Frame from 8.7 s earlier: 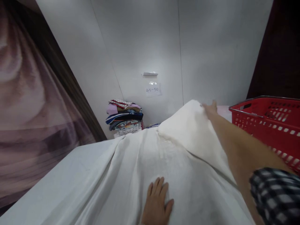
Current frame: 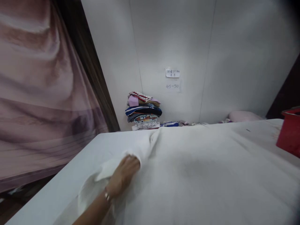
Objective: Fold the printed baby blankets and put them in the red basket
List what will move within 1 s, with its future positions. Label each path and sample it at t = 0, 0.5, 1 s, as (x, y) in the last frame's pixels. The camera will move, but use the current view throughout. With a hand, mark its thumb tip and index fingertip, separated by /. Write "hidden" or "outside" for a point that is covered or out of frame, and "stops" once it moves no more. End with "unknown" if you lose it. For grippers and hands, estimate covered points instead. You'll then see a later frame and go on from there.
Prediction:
white printed baby blanket: (192, 175) (200, 180) (205, 184)
left hand: (131, 169)/(137, 166) (144, 153)/(140, 151) (151, 144)/(152, 143)

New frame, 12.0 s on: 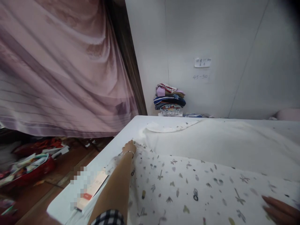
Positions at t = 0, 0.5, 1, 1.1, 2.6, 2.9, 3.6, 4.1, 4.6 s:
white printed baby blanket: (206, 172) (196, 165) (195, 161) (195, 161) (190, 152) (187, 152) (188, 156) (188, 156) (192, 152)
left hand: (135, 145)/(133, 142) (134, 137)/(133, 135) (143, 130)/(141, 132) (143, 130)/(141, 131) (151, 124)/(149, 124) (150, 128)/(148, 128) unknown

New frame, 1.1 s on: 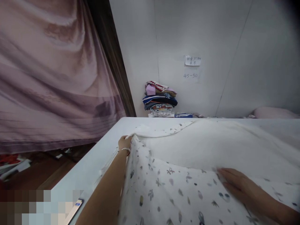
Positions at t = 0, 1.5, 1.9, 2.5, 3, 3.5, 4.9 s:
white printed baby blanket: (195, 172) (186, 158) (184, 158) (187, 166) (188, 167) (193, 163) (181, 174)
left hand: (131, 136)/(129, 137) (140, 128)/(138, 128) (139, 132)/(137, 133) unknown
right hand: (224, 183)/(216, 172) (211, 140)/(209, 140) (205, 141)/(199, 137) (176, 143)/(171, 136) (149, 146)/(146, 138) (155, 156)/(154, 159) (161, 126)/(161, 127)

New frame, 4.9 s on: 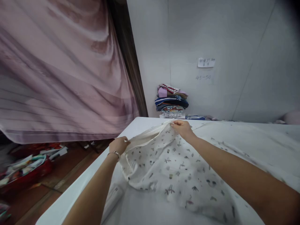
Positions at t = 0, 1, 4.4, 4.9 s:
white printed baby blanket: (187, 169) (190, 170) (191, 166) (182, 143)
left hand: (129, 142)/(128, 142) (106, 179)/(106, 177) unknown
right hand: (171, 125)/(171, 125) (171, 112)/(172, 112) (248, 134)/(246, 134) outside

